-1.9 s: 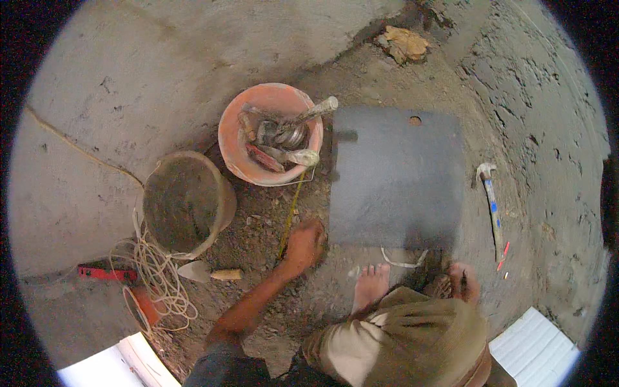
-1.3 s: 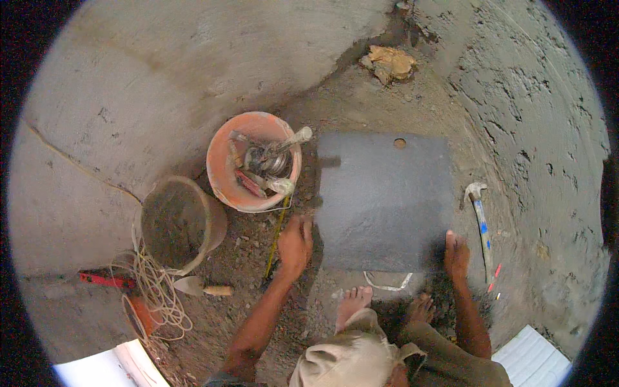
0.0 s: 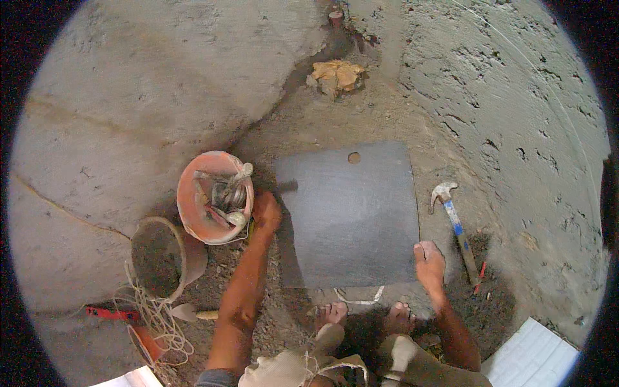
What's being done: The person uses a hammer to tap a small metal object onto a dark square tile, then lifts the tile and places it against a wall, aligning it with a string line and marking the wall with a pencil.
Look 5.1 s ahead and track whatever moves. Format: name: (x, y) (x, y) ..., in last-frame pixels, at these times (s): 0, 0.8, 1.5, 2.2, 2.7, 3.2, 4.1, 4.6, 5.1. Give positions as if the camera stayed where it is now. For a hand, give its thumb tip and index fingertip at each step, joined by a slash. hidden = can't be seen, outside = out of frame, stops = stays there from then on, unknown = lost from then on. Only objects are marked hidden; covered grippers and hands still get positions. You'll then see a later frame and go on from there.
claw hammer with blue tape: (458, 228) (458, 228) (458, 228) (455, 220) (464, 214) (450, 210) (413, 207) (375, 186) (365, 176)
left hand: (272, 204)/(268, 198) (276, 214)/(270, 212) (271, 206)/(267, 207) (330, 149)/(331, 148) (339, 152)/(341, 150) (341, 166)/(344, 161) (341, 166)/(343, 163) (342, 170)/(346, 166) (340, 173)/(343, 169)
right hand: (418, 246)/(420, 245) (420, 246)/(423, 246) (418, 246)/(421, 245) (453, 227)/(463, 220) (459, 217)/(468, 217) (446, 218)/(452, 210) (413, 220)/(419, 204) (382, 195)/(389, 185) (374, 188)/(381, 183)

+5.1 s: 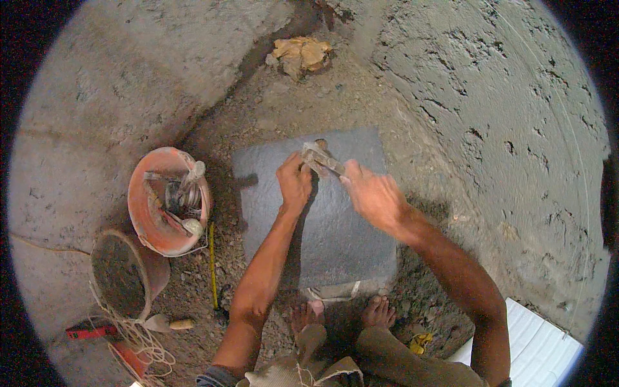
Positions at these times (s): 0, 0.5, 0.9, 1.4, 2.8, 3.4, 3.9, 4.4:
claw hammer with blue tape: (337, 167) (359, 159) (352, 158) (331, 162) (341, 163) (340, 163) (332, 172) (369, 157)
right hand: (347, 180)/(354, 175) (364, 177)/(372, 167) (357, 176)/(366, 163) (341, 171)/(350, 164) (351, 175)/(357, 160) (350, 176)/(356, 163) (345, 183)/(350, 173) (369, 174)/(377, 164)

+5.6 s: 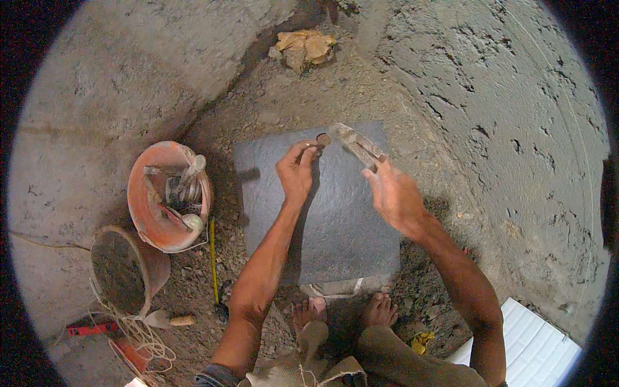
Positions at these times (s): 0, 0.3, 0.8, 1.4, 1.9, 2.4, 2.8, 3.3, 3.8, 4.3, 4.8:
claw hammer with blue tape: (365, 153) (359, 153) (347, 162) (362, 158) (376, 163) (396, 163) (394, 160) (393, 161) (357, 157) (372, 160) (370, 160)
small metal nail: (313, 145) (314, 146) (314, 146) (314, 147) (332, 167) (315, 141) (319, 135) stops
left hand: (312, 149)/(315, 143) (312, 149)/(316, 144) (313, 152)/(315, 147) (309, 149)/(313, 143) (324, 171)/(331, 164) (312, 143)/(314, 144) (320, 139)/(323, 140) stops
right hand: (370, 174)/(375, 164) (362, 174)/(371, 162) (356, 176)/(362, 164) (362, 176)/(369, 164) (374, 180)/(381, 170) (396, 179)/(402, 165) (397, 175)/(399, 166) (393, 178)/(399, 169) (361, 173)/(367, 161) (371, 174)/(380, 166) (371, 172)/(377, 164)

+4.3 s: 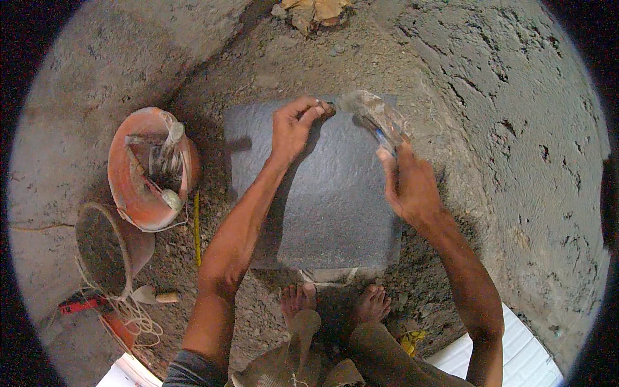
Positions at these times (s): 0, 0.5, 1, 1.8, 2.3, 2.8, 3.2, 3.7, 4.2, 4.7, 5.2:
claw hammer with blue tape: (384, 137) (382, 137) (375, 132) (377, 134) (375, 135) (381, 136) (379, 137) (375, 134) (383, 138) (379, 134) (372, 131)
right hand: (382, 154)/(392, 145) (382, 152)/(389, 143) (376, 151)/(382, 133) (374, 152)/(384, 141) (375, 154)/(382, 144) (379, 154)/(386, 143) (380, 155)/(387, 144) (373, 150)/(382, 141) (381, 158)/(393, 140) (379, 154)/(386, 141) (371, 150)/(380, 138)

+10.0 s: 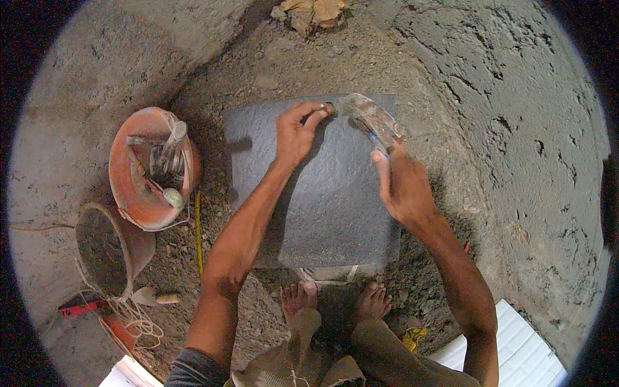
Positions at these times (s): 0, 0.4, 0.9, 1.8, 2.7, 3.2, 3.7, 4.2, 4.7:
claw hammer with blue tape: (377, 138) (374, 134) (381, 136) (374, 135) (376, 130) (383, 132) (377, 137) (362, 129) (374, 134)
small metal nail: (324, 106) (324, 108) (321, 104) (321, 104) (325, 105) (313, 104) (320, 105) (314, 106) (309, 108)
left hand: (322, 113)/(325, 109) (322, 115)/(325, 111) (321, 112)/(325, 108) (320, 111)/(322, 109) (323, 112)/(327, 110) (304, 103)/(308, 104) (320, 111)/(324, 110) (322, 116)/(324, 112) (299, 105)/(303, 105)
right hand: (377, 156)/(386, 144) (370, 154)/(378, 140) (380, 154)/(390, 144) (370, 150)/(380, 143) (374, 148)/(381, 134) (381, 151)/(396, 140) (379, 156)/(387, 141) (366, 151)/(375, 140) (376, 153)/(383, 143)

